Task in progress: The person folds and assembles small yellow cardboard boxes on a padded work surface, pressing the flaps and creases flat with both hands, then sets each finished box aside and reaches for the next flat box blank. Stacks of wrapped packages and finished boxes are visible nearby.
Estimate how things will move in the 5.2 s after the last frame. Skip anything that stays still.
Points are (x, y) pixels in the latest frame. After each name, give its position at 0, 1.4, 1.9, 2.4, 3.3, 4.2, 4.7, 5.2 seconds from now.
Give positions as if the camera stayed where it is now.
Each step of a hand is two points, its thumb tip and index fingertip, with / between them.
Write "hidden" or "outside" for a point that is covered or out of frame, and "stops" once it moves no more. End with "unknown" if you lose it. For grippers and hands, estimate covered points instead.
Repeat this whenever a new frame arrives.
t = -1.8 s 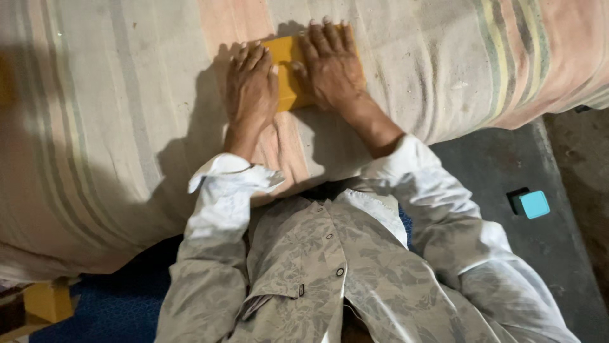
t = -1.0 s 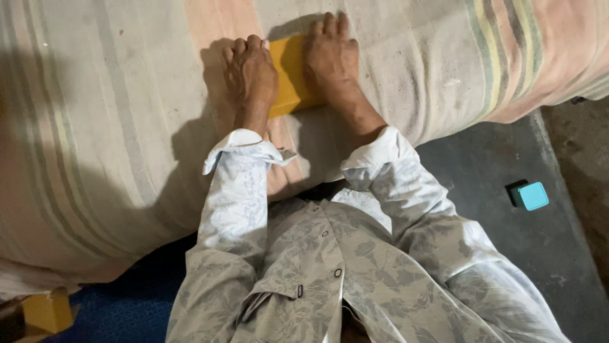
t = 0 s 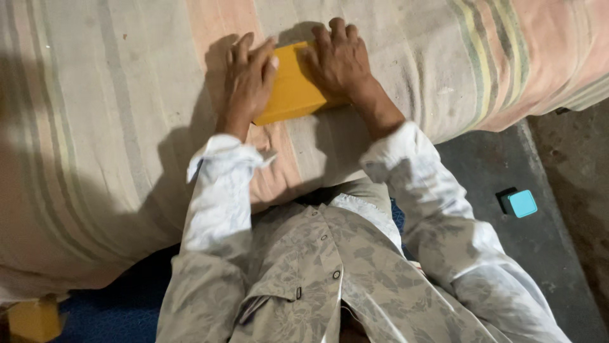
left hand: (277, 65)/(271, 41) (280, 111)/(257, 71) (261, 63)/(241, 39) (255, 60)/(236, 42) (263, 61)/(247, 44) (277, 57)/(269, 44) (265, 53)/(255, 47) (274, 62)/(252, 45)
right hand: (303, 56)/(316, 27) (311, 100)/(325, 48) (310, 56)/(325, 20) (312, 41)/(324, 11) (316, 43)/(330, 14) (290, 49)/(297, 39) (310, 37)/(320, 34) (309, 51)/(327, 22)

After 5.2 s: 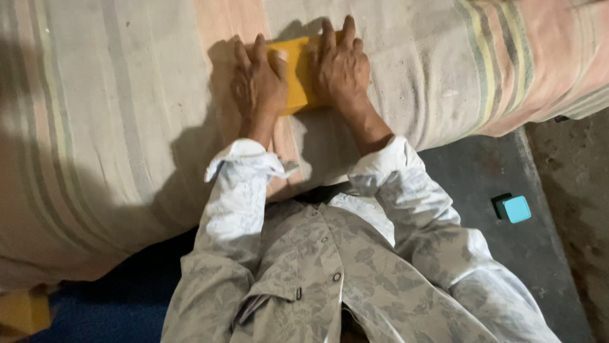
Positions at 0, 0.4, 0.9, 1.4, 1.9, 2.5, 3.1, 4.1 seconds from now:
right hand: (314, 47)/(333, 19) (311, 45)/(328, 28) (313, 41)/(331, 31) (310, 44)/(331, 28) (303, 52)/(333, 29) (311, 43)/(328, 31) (307, 48)/(333, 30) (322, 35)/(336, 31)

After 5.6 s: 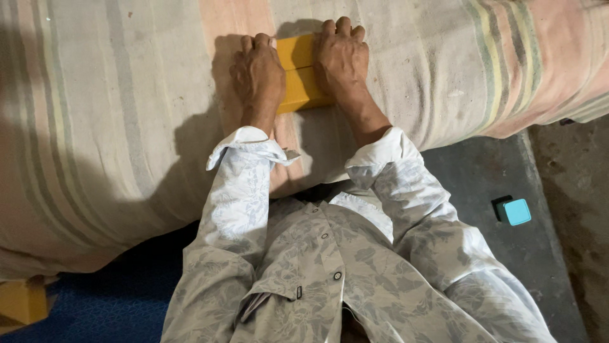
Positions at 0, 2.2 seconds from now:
left hand: (275, 43)/(266, 42) outside
right hand: (314, 43)/(329, 30) (330, 92)/(342, 69)

